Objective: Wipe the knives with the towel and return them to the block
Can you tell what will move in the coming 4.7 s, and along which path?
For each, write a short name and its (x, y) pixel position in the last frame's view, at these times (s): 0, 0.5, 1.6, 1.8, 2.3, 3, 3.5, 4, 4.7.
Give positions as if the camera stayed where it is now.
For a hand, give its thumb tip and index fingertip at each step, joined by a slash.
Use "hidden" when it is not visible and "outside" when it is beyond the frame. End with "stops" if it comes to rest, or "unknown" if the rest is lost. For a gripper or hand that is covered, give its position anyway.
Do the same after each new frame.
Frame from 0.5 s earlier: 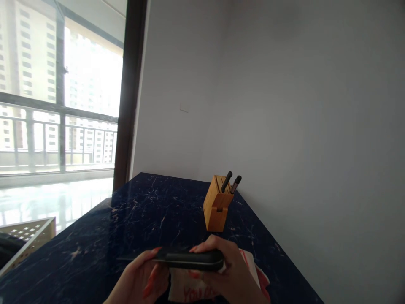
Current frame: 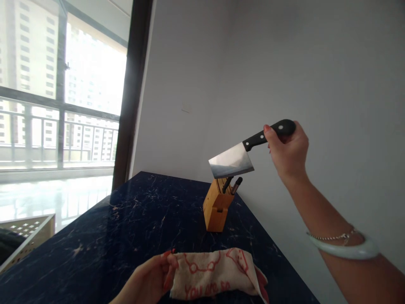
black-handled cleaver: (244, 153) (243, 157) (242, 158) (239, 157) (241, 159) (224, 167) (218, 177) (220, 173) (220, 173)
small black-handled knife: (226, 185) (226, 185) (226, 185) (226, 185) (226, 185) (226, 185) (226, 185) (228, 179) (165, 252)
left hand: (169, 255)/(174, 265) (167, 251)/(170, 254) (167, 253)/(172, 256) (167, 252)/(172, 253) (167, 252)/(172, 255) (168, 251)/(172, 255) (167, 251)/(172, 257) (167, 253)/(172, 258) (166, 243)/(191, 251)
right hand: (267, 129)/(273, 135) (260, 128)/(267, 133) (256, 126)/(261, 130) (254, 126)/(259, 130) (257, 128)/(260, 132) (227, 139)/(231, 135) (217, 164)/(224, 161) (234, 162)/(234, 166) (179, 263)/(169, 263)

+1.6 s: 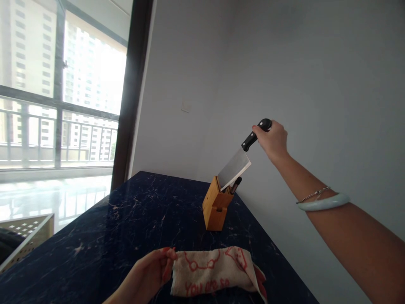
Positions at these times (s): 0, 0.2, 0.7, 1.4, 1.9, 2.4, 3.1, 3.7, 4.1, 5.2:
black-handled cleaver: (241, 158) (239, 157) (241, 159) (224, 167) (218, 176) (220, 173) stops
small black-handled knife: (226, 185) (226, 185) (226, 185) (226, 185) (226, 185) (228, 178) (166, 249) (164, 225) (175, 248) (174, 271)
white towel with red print: (217, 271) (217, 271) (217, 271) (217, 271) (217, 271) (217, 271) (217, 271) (220, 269) (243, 265) (222, 265)
left hand: (168, 251)/(173, 253) (168, 250)/(173, 251) (168, 250)/(173, 253) (169, 249)/(173, 253) (168, 249)/(173, 255) (168, 251)/(173, 256) (167, 241)/(191, 249) (166, 240)/(166, 249) (174, 258)/(167, 275) (172, 276)/(172, 279)
right hand: (256, 127)/(260, 130) (254, 127)/(258, 131) (256, 129)/(259, 132) (227, 139)/(231, 136) (217, 163)/(224, 161) (234, 161)/(233, 166) (181, 260)/(171, 260) (187, 285)/(183, 273) (210, 251)/(207, 248) (192, 270)/(181, 263)

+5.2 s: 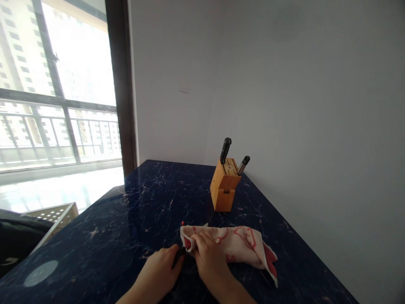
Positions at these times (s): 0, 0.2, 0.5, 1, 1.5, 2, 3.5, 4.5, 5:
white towel with red print: (231, 245) (233, 245) (233, 246) (234, 248) (233, 249) (236, 251) (238, 250) (243, 247) (234, 251)
right hand: (200, 250)/(188, 244) (202, 249)/(191, 244) (201, 248)/(191, 244) (202, 250)/(192, 246) (201, 251)/(191, 246) (201, 252)/(191, 249) (204, 247)/(193, 242) (207, 243)/(198, 239) (198, 250)/(190, 246)

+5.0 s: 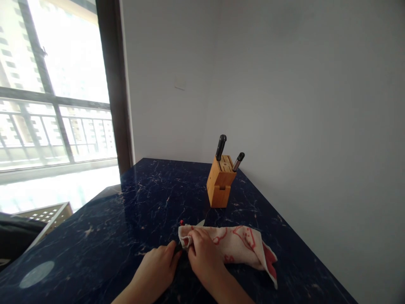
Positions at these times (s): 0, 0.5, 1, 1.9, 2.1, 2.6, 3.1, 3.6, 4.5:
small black-handled knife: (180, 245) (186, 240) (187, 240) (184, 237) (186, 238) (179, 245) (181, 244) (186, 240) (185, 239)
white towel with red print: (228, 245) (238, 243) (251, 243) (254, 244) (240, 244) (231, 248) (233, 247) (253, 247) (247, 246)
right hand: (194, 245)/(186, 241) (203, 234)/(194, 232) (212, 226)/(206, 225) (214, 225)/(210, 223) (203, 234)/(196, 231) (194, 247)/(185, 243) (195, 241)/(187, 239) (211, 224)/(206, 222) (208, 229)/(200, 224)

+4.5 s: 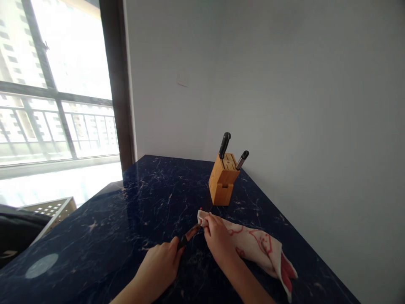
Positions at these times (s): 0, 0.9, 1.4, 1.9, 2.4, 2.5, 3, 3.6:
small black-handled knife: (188, 236) (182, 241) (188, 235) (186, 223) (188, 229) (189, 232) (187, 231) (185, 239)
white towel with red print: (249, 244) (234, 246) (244, 245) (260, 250) (256, 249) (250, 247) (253, 248) (238, 247)
left hand: (180, 246)/(179, 250) (179, 245)/(178, 250) (181, 247)/(179, 252) (175, 233)/(175, 239) (178, 239)/(176, 237) (180, 241)/(177, 239) (176, 242)/(176, 236) (179, 245)/(179, 241)
right hand: (210, 226)/(202, 221) (195, 240)/(188, 237) (205, 228)/(197, 227) (218, 216)/(214, 214) (216, 219)/(213, 212) (211, 223)/(207, 217) (213, 222)/(207, 217) (199, 235)/(191, 229)

